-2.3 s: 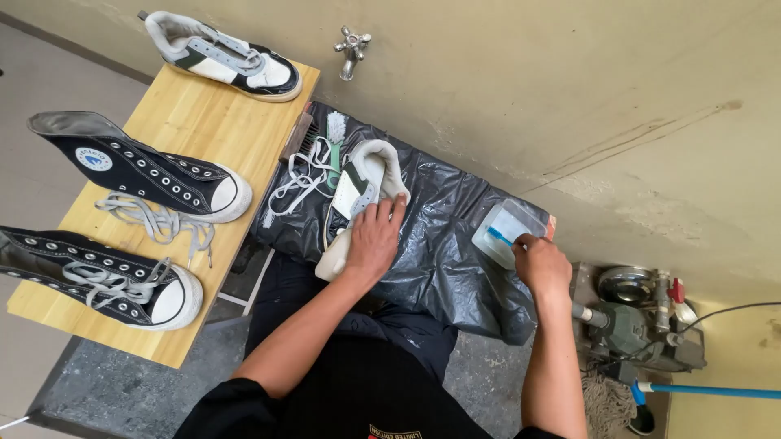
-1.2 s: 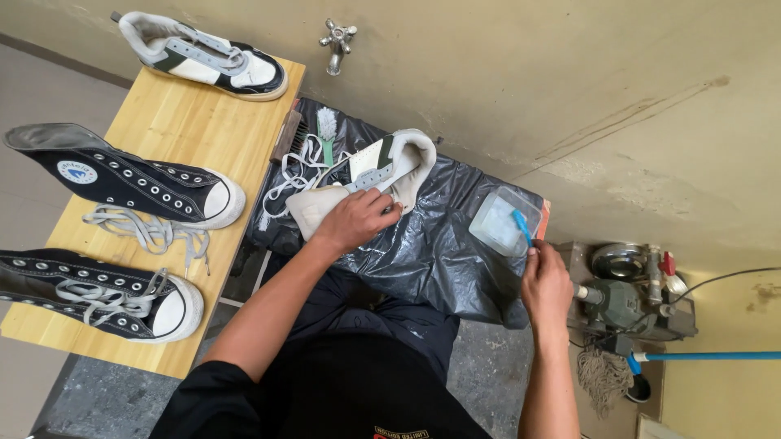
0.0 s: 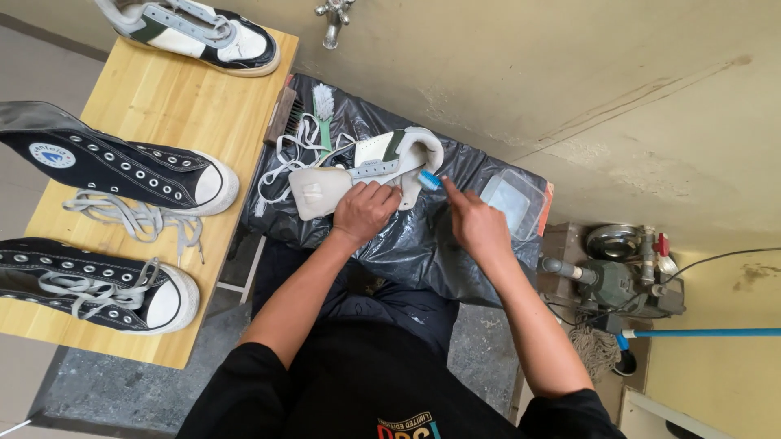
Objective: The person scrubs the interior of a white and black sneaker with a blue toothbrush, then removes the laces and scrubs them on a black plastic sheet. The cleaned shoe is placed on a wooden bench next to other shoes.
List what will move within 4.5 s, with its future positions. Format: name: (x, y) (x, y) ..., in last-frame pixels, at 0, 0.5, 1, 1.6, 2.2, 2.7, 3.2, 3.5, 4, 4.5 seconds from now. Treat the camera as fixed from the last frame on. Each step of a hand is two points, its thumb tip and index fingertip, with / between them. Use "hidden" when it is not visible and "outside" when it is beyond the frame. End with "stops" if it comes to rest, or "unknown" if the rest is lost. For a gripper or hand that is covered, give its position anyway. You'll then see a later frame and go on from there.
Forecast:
white and black sneaker: (372, 168) (376, 177) (381, 181) (381, 182) (382, 178) (384, 177) (385, 169) stops
blue toothbrush: (439, 187) (418, 216) (435, 200) (430, 203) (434, 196) (432, 198) (429, 200) (418, 198) (431, 187) hidden
left hand: (395, 191)/(396, 192) (393, 200)/(392, 202) (410, 226)/(405, 200) (402, 224)/(402, 199) (389, 219)/(396, 206) (395, 220)/(398, 205) stops
right hand: (454, 205)/(445, 182) (424, 234)/(417, 213) (444, 225)/(438, 195) (438, 233)/(431, 202) (440, 223)/(434, 191) (451, 217)/(440, 192) (442, 230)/(432, 202) (429, 230)/(421, 200) (435, 220)/(431, 187) (441, 215)/(437, 185)

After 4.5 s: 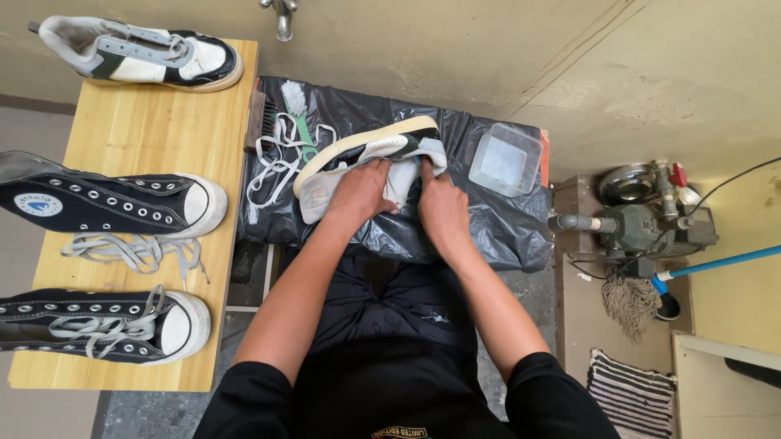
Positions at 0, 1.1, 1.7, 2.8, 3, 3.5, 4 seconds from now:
blue toothbrush: hidden (396, 185) (405, 177) (401, 174) (397, 182) (391, 183) (414, 162)
right hand: (435, 190)/(425, 161) (416, 212)/(400, 183) (425, 208)/(409, 176) (408, 206)/(404, 172) (414, 211)/(401, 181) (403, 212)/(395, 181) (417, 194)/(415, 160)

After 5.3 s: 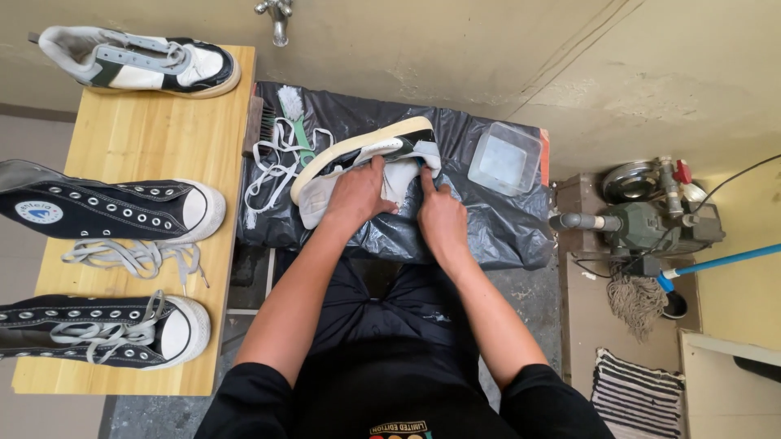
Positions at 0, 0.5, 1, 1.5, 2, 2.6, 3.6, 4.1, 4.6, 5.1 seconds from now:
blue toothbrush: (423, 171) (422, 165) (410, 192) (398, 199) (398, 189) (389, 191) (414, 159) (422, 160) (388, 181) (386, 194)
left hand: (393, 212)/(378, 173) (391, 212)/(378, 173) (391, 212)/(378, 171) (390, 211)/(377, 171) (390, 212)/(377, 172) (391, 210)/(376, 172) (390, 210)/(377, 172) (390, 212)/(377, 172) (389, 205)/(378, 170) (385, 198)/(377, 171)
right hand: (435, 201)/(424, 170) (437, 193)/(423, 165) (427, 219)/(412, 194) (416, 226)/(402, 200) (414, 217)/(400, 190) (407, 215)/(390, 191) (421, 191)/(416, 159) (430, 190)/(424, 162) (405, 207)/(392, 181) (404, 222)/(389, 192)

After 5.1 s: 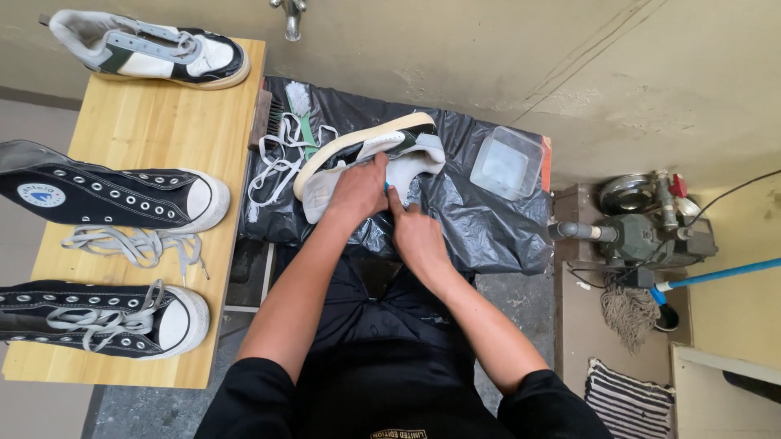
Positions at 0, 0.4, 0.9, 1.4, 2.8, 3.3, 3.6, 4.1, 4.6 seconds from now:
blue toothbrush: (389, 191) (418, 166) (425, 171) (422, 212) (439, 131) (420, 171) (424, 151) (446, 188) (436, 139)
left hand: (388, 195)/(381, 169) (393, 207)/(380, 169) (393, 210)/(381, 170) (396, 214)/(382, 169) (393, 179)/(398, 168) (396, 180)/(398, 169) (396, 181)/(396, 168) (443, 139)/(425, 106) (422, 126)/(424, 123)
right hand: (407, 219)/(393, 190) (433, 197)/(421, 167) (439, 199)/(426, 174) (432, 235)/(423, 209) (463, 160)/(440, 132) (434, 187)/(422, 160) (447, 180)/(427, 154) (450, 203)/(447, 181) (438, 159)/(439, 131)

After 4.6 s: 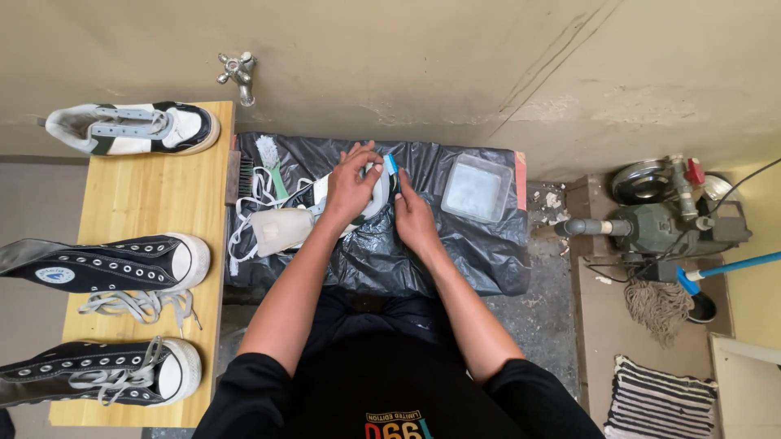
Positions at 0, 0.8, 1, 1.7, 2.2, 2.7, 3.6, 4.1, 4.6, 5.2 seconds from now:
blue toothbrush: (395, 177) (395, 178) (402, 199) (388, 176) (392, 213) (387, 185) (396, 200) (395, 178) (395, 161) (408, 177)
left hand: (379, 167)/(382, 163) (375, 168)/(375, 166) (374, 167)/(374, 165) (371, 164)/(374, 166) (370, 165)/(373, 166) (373, 165)/(373, 165) (369, 165)/(370, 165) (369, 164)/(371, 165) (370, 165)/(372, 164) (387, 176)/(364, 147)
right hand: (398, 197)/(399, 167) (399, 204)/(397, 174) (409, 226)/(405, 195) (395, 207)/(390, 175) (399, 245)/(392, 213) (394, 216)/(387, 184) (401, 233)/(396, 199) (402, 214)/(397, 180) (403, 187)/(398, 156) (412, 200)/(411, 170)

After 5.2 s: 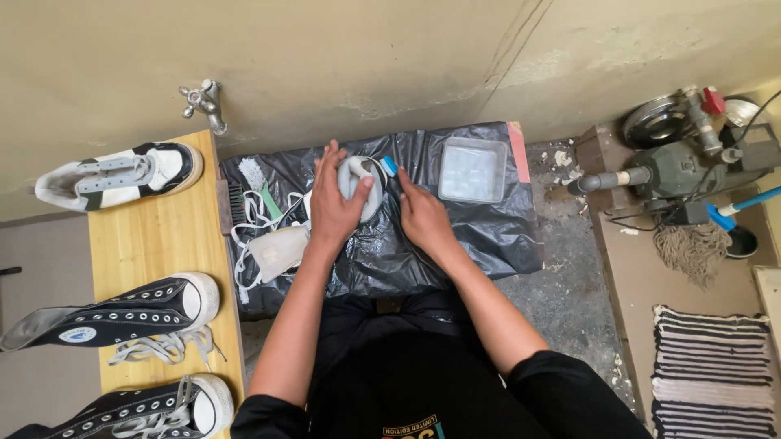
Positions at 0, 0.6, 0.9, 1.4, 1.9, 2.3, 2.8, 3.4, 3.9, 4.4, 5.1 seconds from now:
white and black sneaker: (323, 207) (330, 206) (352, 232) (354, 245) (348, 246) (348, 243) (343, 244) (345, 244) (358, 237) (369, 230) (362, 231)
blue toothbrush: (397, 174) (383, 164) (372, 165) (370, 225) (362, 236) (374, 204) (370, 214) (378, 210) (389, 223) (415, 238) (369, 221)
left hand: (373, 179)/(345, 153) (372, 194)/(351, 172) (356, 171)/(355, 161) (353, 185)/(356, 175) (343, 180)/(348, 172) (346, 180)/(352, 174) (345, 180)/(349, 182) (347, 180)/(348, 187) (347, 172)/(328, 170) (370, 181)/(358, 170) (362, 221)/(347, 201)
right hand: (405, 197)/(399, 167) (395, 190)/(384, 155) (389, 200)/(373, 161) (391, 262)/(372, 227) (387, 269)/(364, 237) (396, 236)/(374, 205) (397, 240)/(372, 218) (400, 236)/(377, 210) (379, 250)/(391, 205) (404, 268)/(407, 233) (369, 233)/(359, 226)

